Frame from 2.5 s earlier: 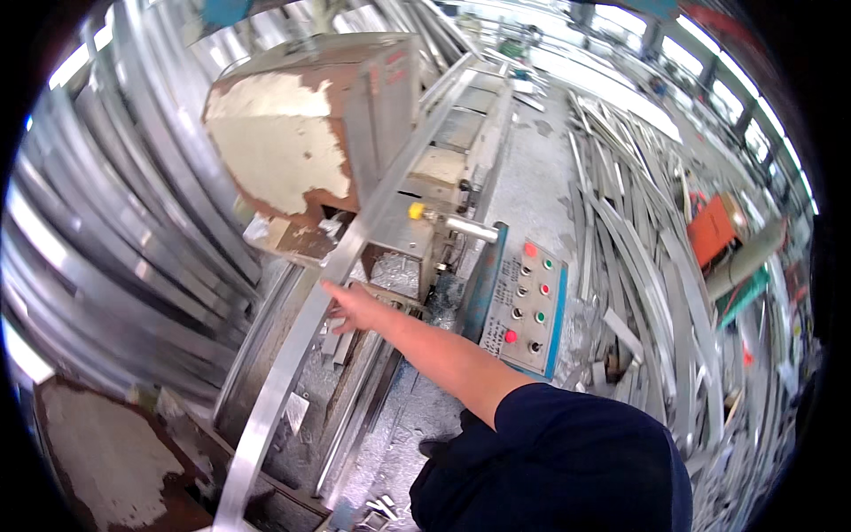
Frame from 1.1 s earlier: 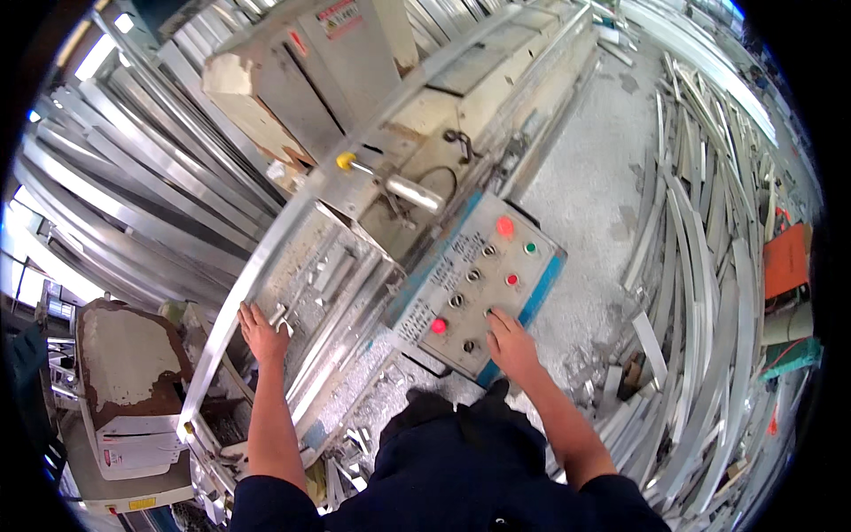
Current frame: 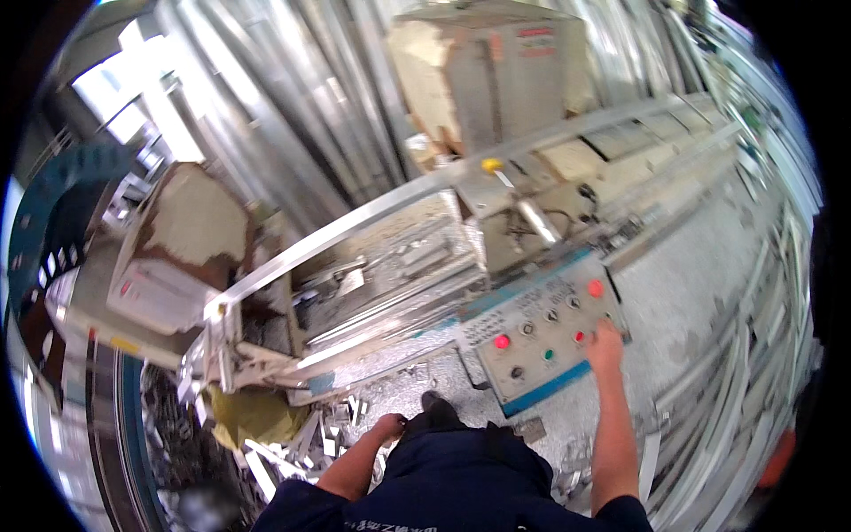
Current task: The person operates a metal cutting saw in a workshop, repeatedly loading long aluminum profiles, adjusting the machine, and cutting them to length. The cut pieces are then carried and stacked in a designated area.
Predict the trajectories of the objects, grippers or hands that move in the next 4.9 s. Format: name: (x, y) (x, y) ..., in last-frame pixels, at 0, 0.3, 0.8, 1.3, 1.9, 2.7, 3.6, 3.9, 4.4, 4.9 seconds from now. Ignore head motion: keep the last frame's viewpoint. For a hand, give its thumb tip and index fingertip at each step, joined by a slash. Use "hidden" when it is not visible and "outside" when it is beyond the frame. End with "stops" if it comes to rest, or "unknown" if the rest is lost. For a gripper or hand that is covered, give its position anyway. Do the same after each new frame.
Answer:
long aluminum profile: (392, 202) (392, 202) (405, 194) (410, 197) (407, 193) (408, 197) (384, 211) (384, 212) (383, 214) (378, 216)
left hand: (404, 428)/(407, 422) (389, 388)/(391, 379) (330, 257)/(316, 230) (341, 247)/(331, 232) stops
right hand: (593, 336)/(600, 323) (603, 328)/(604, 323) (599, 328)/(601, 325) (590, 334)/(589, 330) (588, 332)/(588, 331) (589, 334)/(587, 331) (603, 334)/(603, 331) (606, 334)/(607, 332) stops

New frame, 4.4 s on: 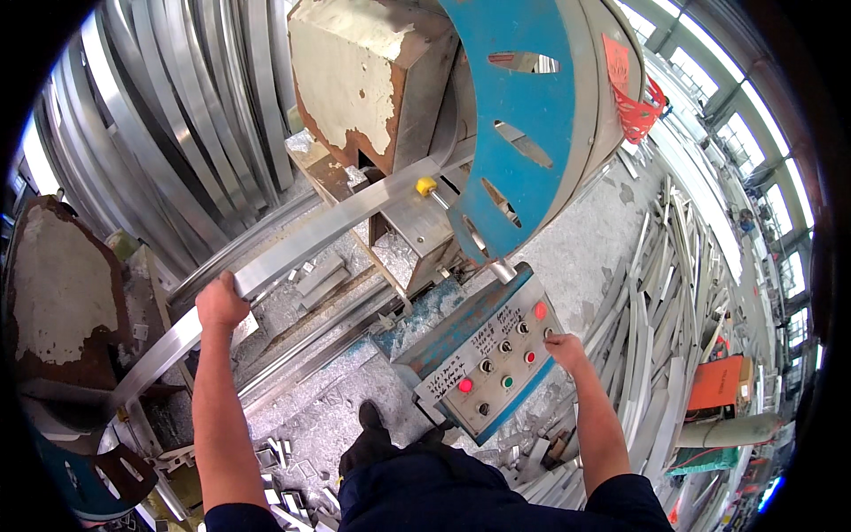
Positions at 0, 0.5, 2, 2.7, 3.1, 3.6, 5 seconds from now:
long aluminum profile: (293, 250) (288, 253) (319, 242) (287, 342) (167, 314) (259, 316) (240, 336)
long aluminum profile: hidden hidden (552, 85) (503, 133) (509, 145) (351, 211) (267, 332)
long aluminum profile: hidden hidden hidden (511, 141) (518, 153) (360, 226) (196, 328)
left hand: (239, 299)/(229, 287) (240, 300)/(232, 288) (242, 308)/(231, 285) (114, 435)/(101, 414) (194, 338)/(174, 337) (277, 332)/(267, 300) (117, 418)/(102, 419)
right hand: (548, 346)/(547, 340) (551, 343)/(549, 338) (550, 276)/(553, 275) (499, 135)/(523, 137) (509, 146)/(512, 137) (289, 246)/(313, 237) (257, 272)/(260, 272)

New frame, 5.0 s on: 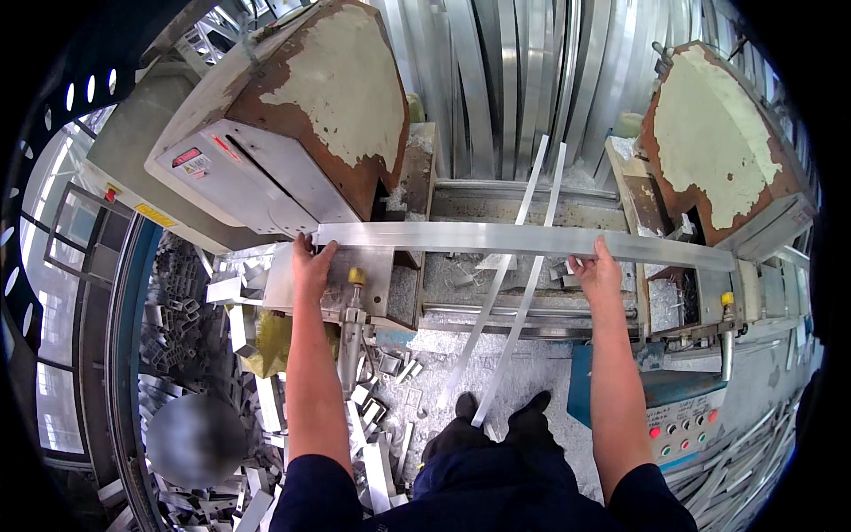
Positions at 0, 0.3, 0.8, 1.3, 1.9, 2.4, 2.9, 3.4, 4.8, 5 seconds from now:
long aluminum profile: (525, 239) (528, 239) (524, 239) (518, 239) (606, 245) (605, 233) (604, 235) (593, 238) (556, 240) (555, 241)
left hand: (334, 242)/(308, 230) (340, 238)/(315, 230) (340, 239)/(318, 231) (335, 239)/(318, 231) (474, 246)/(475, 211) (544, 242)/(548, 230) (552, 242)/(556, 231) (569, 246)/(573, 231) stops
right hand: (604, 240)/(597, 240) (609, 240)/(601, 241) (607, 240)/(600, 241) (601, 241)/(595, 240) (586, 234)/(577, 237) (643, 379)/(649, 369) (633, 464)/(637, 464) (679, 455)/(689, 453) (692, 454)/(695, 443) (693, 454)/(696, 444)

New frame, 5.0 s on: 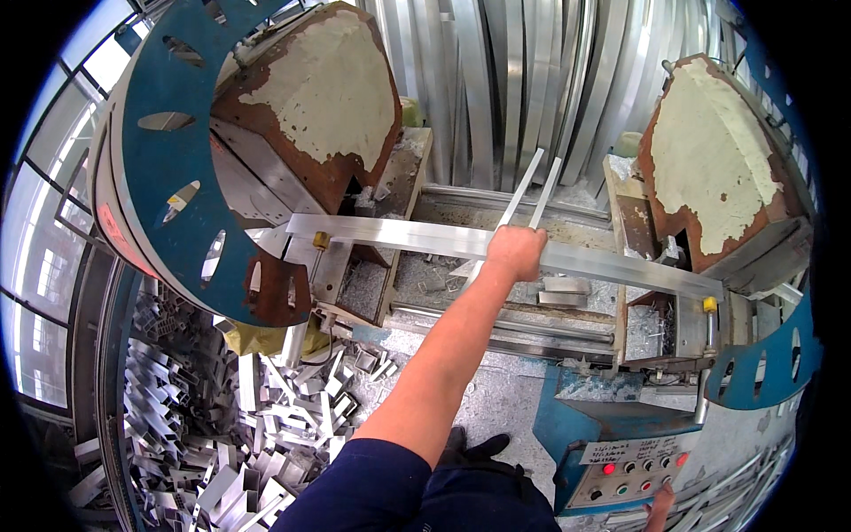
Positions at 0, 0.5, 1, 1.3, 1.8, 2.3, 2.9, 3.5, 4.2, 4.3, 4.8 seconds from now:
long aluminum profile: (512, 249) (514, 248) (513, 248) (540, 247) (562, 257) (568, 254) (568, 255) (567, 256) (550, 250) stops
right hand: (660, 491)/(666, 479) (661, 489)/(664, 480) (661, 490)/(663, 480) (653, 502)/(657, 494) (654, 486)/(652, 485) (650, 489)/(654, 480) (649, 491)/(654, 480) (647, 491)/(657, 479) (583, 500)/(591, 492) (587, 503)/(593, 493) (571, 516)/(590, 505)

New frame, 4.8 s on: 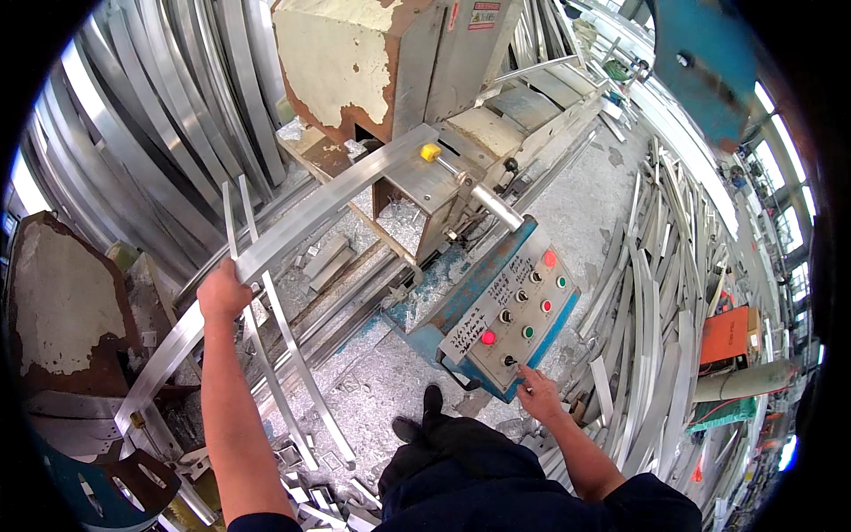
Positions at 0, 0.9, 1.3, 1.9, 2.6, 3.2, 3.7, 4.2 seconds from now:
long aluminum profile: (257, 343) (257, 343) (257, 343) (265, 305) (275, 346) (201, 344) (240, 268) (232, 270)
long aluminum profile: (289, 339) (289, 339) (289, 339) (272, 302) (284, 342) (220, 351) (254, 272) (262, 265)
long aluminum profile: (253, 262) (136, 294) (188, 331) (256, 307) (266, 346) (187, 335) (227, 264) (211, 269)
left hand: (241, 286)/(231, 273) (165, 309)/(124, 309) (211, 309)/(187, 329) (279, 299)/(248, 307) (294, 361)/(263, 351) (200, 394)/(168, 332) (229, 309)/(213, 258) (212, 327)/(192, 265)
right hand: (521, 388)/(522, 366) (473, 404)/(466, 398) (475, 416)/(467, 409) (471, 410)/(467, 400) (485, 409)/(476, 397) (455, 421)/(442, 411) (552, 335)/(548, 325) (511, 206)/(513, 198)

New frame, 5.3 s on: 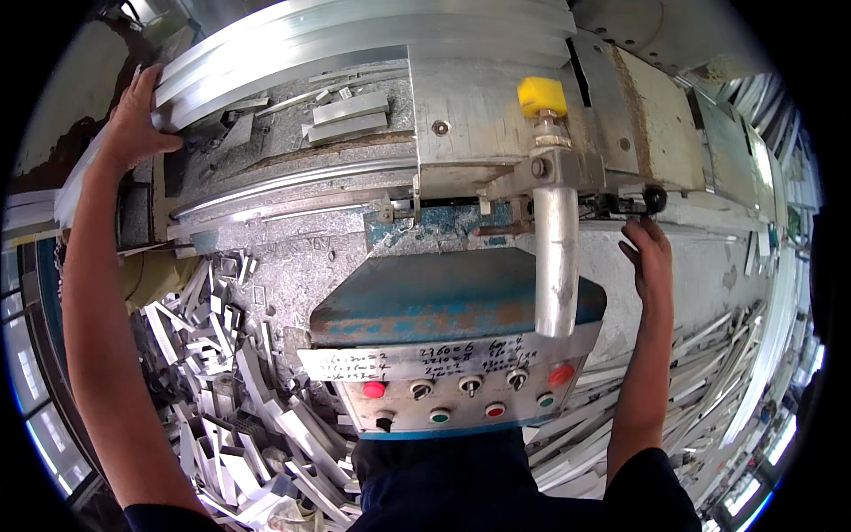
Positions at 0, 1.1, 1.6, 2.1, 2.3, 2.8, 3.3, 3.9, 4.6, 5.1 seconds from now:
right hand: (633, 226)/(636, 217) (628, 194)/(639, 193) (625, 195)/(636, 192) (625, 195)/(635, 193) stops

